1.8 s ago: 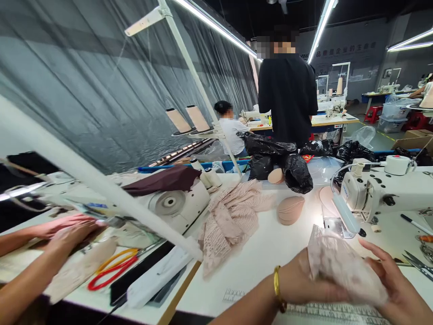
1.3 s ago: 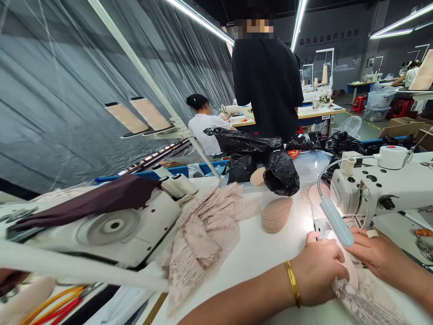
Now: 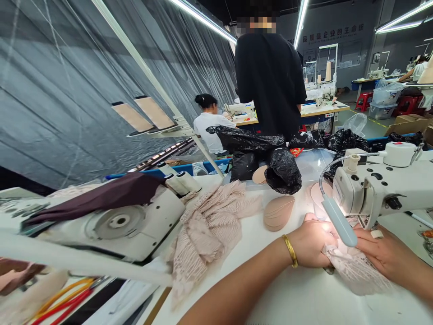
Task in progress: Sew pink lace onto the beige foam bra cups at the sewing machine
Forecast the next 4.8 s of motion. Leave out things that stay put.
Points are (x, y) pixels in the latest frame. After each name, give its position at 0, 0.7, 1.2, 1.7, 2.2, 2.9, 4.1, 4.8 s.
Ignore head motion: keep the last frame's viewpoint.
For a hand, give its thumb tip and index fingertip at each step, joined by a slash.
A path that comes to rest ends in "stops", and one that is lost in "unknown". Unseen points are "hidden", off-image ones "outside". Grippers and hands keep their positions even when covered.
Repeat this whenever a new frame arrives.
pink lace piece with foam bra cup: (352, 264) (352, 256) (351, 254) (344, 246) (339, 243) (341, 244) (337, 241) (338, 241)
left hand: (330, 257)/(326, 255) (321, 245)/(328, 248) (321, 246)/(333, 246) (343, 278)/(326, 243) (322, 287)/(330, 251) (321, 242)/(333, 248) (319, 240)/(331, 242) (323, 240)/(335, 238)
right hand: (364, 247)/(350, 249) (369, 241)/(357, 240) (369, 239)/(361, 242) (362, 244)/(354, 248) (363, 246)/(362, 253) (358, 245)/(346, 237) (361, 238)/(358, 234) (362, 241)/(358, 234)

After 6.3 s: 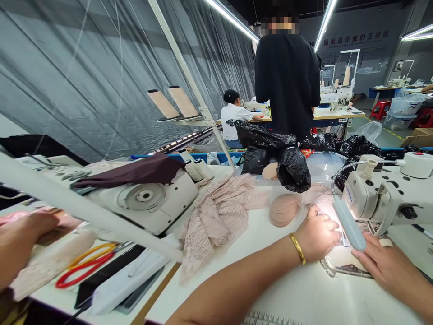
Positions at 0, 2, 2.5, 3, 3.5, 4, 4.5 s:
pink lace piece with foam bra cup: (330, 217) outside hidden hidden hidden hidden hidden
pink lace piece: hidden hidden hidden (301, 202) (316, 253) (331, 248) (322, 306)
metal thread snips: hidden hidden (429, 277) (407, 275) (325, 278) (367, 300) outside
left hand: (336, 234)/(335, 232) outside unknown

